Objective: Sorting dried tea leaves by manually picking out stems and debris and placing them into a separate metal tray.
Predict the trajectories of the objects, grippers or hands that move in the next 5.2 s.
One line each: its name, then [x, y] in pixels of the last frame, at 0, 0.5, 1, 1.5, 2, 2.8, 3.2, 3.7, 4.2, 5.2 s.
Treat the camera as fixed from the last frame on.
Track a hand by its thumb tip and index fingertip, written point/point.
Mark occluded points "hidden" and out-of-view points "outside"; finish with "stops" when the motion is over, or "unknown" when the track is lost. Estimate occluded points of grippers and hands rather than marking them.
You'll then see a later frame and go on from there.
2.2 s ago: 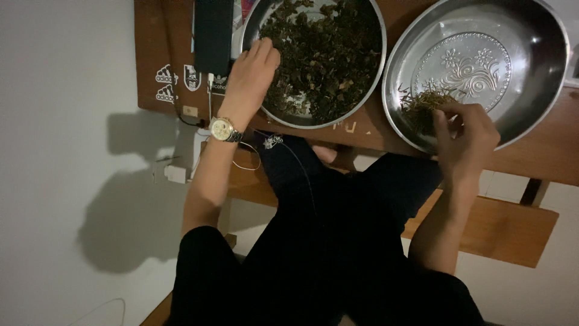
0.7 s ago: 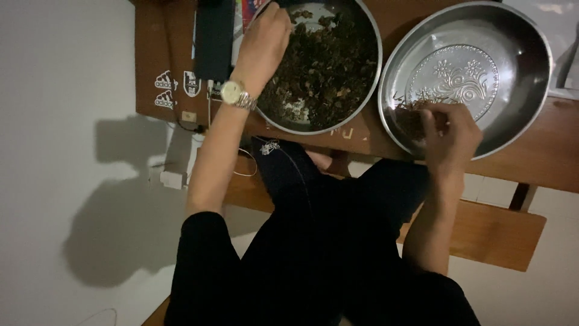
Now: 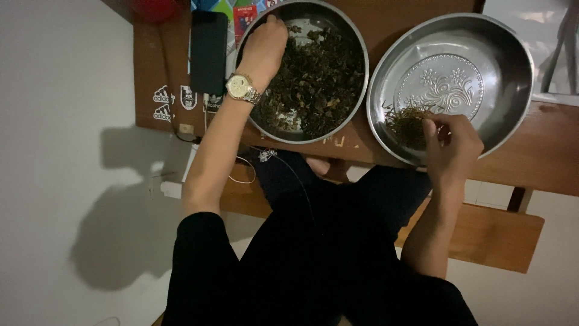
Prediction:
dried tea sprig: hidden [285, 42] [340, 133] [345, 149] [338, 161] hidden hidden hidden hidden hidden
dried tea sprig: hidden hidden hidden hidden hidden hidden [309, 104] [310, 102] [309, 99] [343, 149]
left hand: [268, 46]/[276, 31] [284, 45]/[283, 50] [333, 135]/[336, 129] [338, 151]/[349, 141] [332, 160]/[333, 153] [308, 108]/[306, 106] [308, 104]/[307, 106] [308, 103]/[307, 106] [303, 104]/[302, 109] [335, 150]/[335, 148]
right hand: [429, 118]/[429, 121] [420, 118]/[422, 120] [341, 136]/[345, 134] [337, 151]/[341, 150] [339, 162]/[340, 157] [428, 127]/[428, 126] [423, 128]/[425, 128] [419, 130]/[421, 128] [415, 127]/[419, 129] [344, 148]/[346, 149]

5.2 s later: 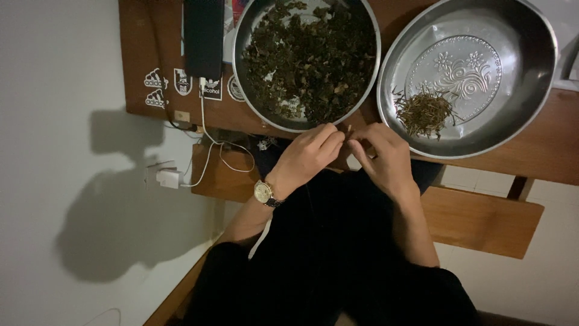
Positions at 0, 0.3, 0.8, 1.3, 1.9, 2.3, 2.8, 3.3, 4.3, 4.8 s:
dried tea sprig: hidden hidden hidden hidden hidden [314, 104] [313, 106] [309, 107] [321, 113] [388, 117]
left hand: [338, 139]/[339, 138] [314, 118]/[317, 113] [299, 108]/[317, 99] [312, 103]/[318, 99] [304, 100]/[312, 100] [314, 104]/[313, 108] [308, 106]/[306, 114] [304, 105]/[303, 110] [318, 114]/[316, 119] [379, 117]/[384, 118]
right hand: [348, 138]/[350, 139] [377, 129]/[378, 130] [439, 117]/[437, 112] [434, 119]/[433, 115] [427, 120]/[423, 116] [359, 117]/[359, 115] [316, 104]/[315, 102] [315, 106]/[312, 99] [325, 111]/[325, 109] [391, 119]/[393, 117]

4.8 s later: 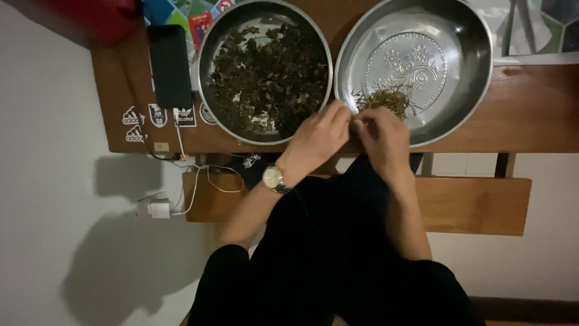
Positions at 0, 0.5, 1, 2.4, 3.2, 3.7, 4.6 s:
dried tea sprig: [352, 118] [391, 111] [394, 109] hidden hidden hidden hidden
left hand: [343, 119]/[347, 119] [380, 115]/[386, 108] [379, 114]/[391, 104] [207, 90]/[206, 94] [233, 67]/[234, 66] [243, 59]/[244, 52] [242, 58]/[242, 50]
right hand: [356, 119]/[357, 117] [391, 115]/[391, 113] [396, 112]/[395, 111] [392, 112]/[395, 114] stops

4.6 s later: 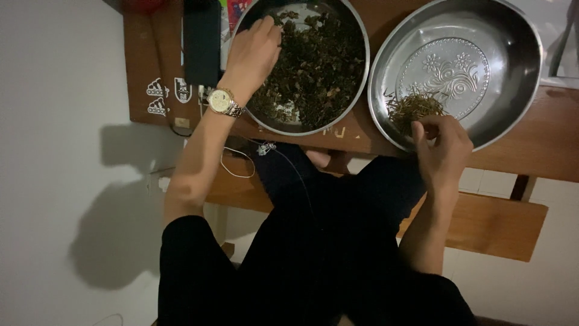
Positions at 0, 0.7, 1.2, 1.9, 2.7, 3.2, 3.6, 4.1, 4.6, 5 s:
dried tea sprig: hidden [271, 52] [266, 53] [283, 67] [298, 92] [297, 92] [300, 94] [302, 97] [304, 102] [304, 97]
left hand: [274, 44]/[275, 36] [270, 52]/[265, 53] [264, 56]/[262, 58] [280, 72]/[280, 65] [295, 91]/[297, 87] [292, 89]/[293, 91] [297, 94]/[299, 94] [295, 91]/[299, 103] [281, 82]/[286, 87] [298, 99]/[302, 90]
right hand: [417, 121]/[422, 126] [405, 120]/[410, 120] [379, 122]/[385, 122] [338, 103]/[340, 100] [299, 88]/[299, 89] [300, 91]/[299, 92] [303, 93]/[302, 94] [305, 98]/[305, 98] [306, 98]/[304, 100] [308, 96]/[309, 98]

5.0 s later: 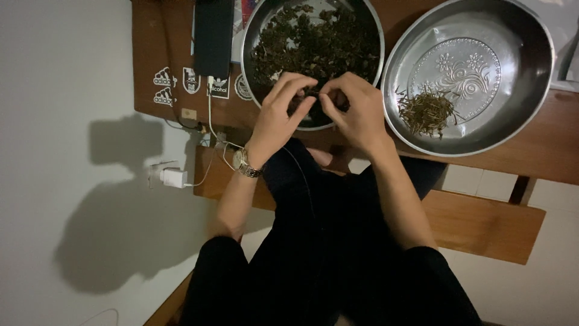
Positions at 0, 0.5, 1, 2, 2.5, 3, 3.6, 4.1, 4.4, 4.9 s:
dried tea sprig: [318, 92] [318, 95] [326, 119] [326, 126] hidden hidden hidden hidden hidden hidden
left hand: [311, 93]/[316, 84] [313, 93]/[317, 96] [322, 117]/[322, 118] [323, 118]/[324, 115] [293, 104]/[287, 104] [283, 78]/[280, 77] [306, 90]/[302, 68] [302, 91]/[301, 84] [305, 91]/[310, 83] [303, 87]/[308, 86]
right hand: [321, 91]/[322, 93] [321, 94]/[322, 96] [327, 116]/[329, 117] [331, 123]/[331, 124] [397, 118]/[397, 117] [436, 119]/[439, 119] [434, 122]/[437, 121] [430, 121]/[433, 121] [427, 121]/[432, 122] [424, 121]/[428, 121]

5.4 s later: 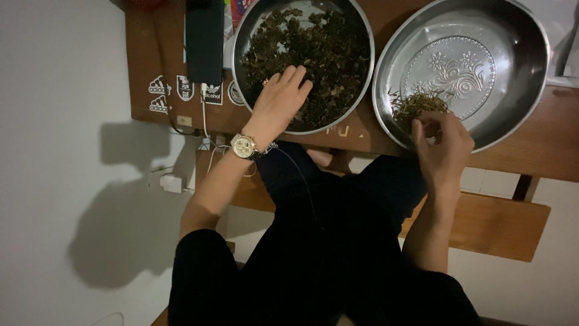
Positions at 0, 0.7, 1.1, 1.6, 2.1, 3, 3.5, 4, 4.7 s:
dried tea sprig: hidden hidden [299, 89] [305, 96] [309, 96] [298, 93] [298, 99] hidden hidden
left hand: [284, 98]/[305, 85] [294, 89]/[298, 87] [298, 88]/[296, 90] [299, 97]/[300, 98] [305, 97]/[307, 95] [296, 92]/[298, 91] [297, 98]/[295, 102] [294, 106]/[291, 104] [297, 103]/[294, 102]
right hand: [419, 121]/[421, 120] [414, 118]/[417, 118] [340, 107]/[345, 104] [306, 96]/[307, 92] [312, 95]/[311, 94] [328, 86]/[326, 91] [410, 88]/[410, 89] [466, 94]/[459, 97] [464, 92]/[458, 93]

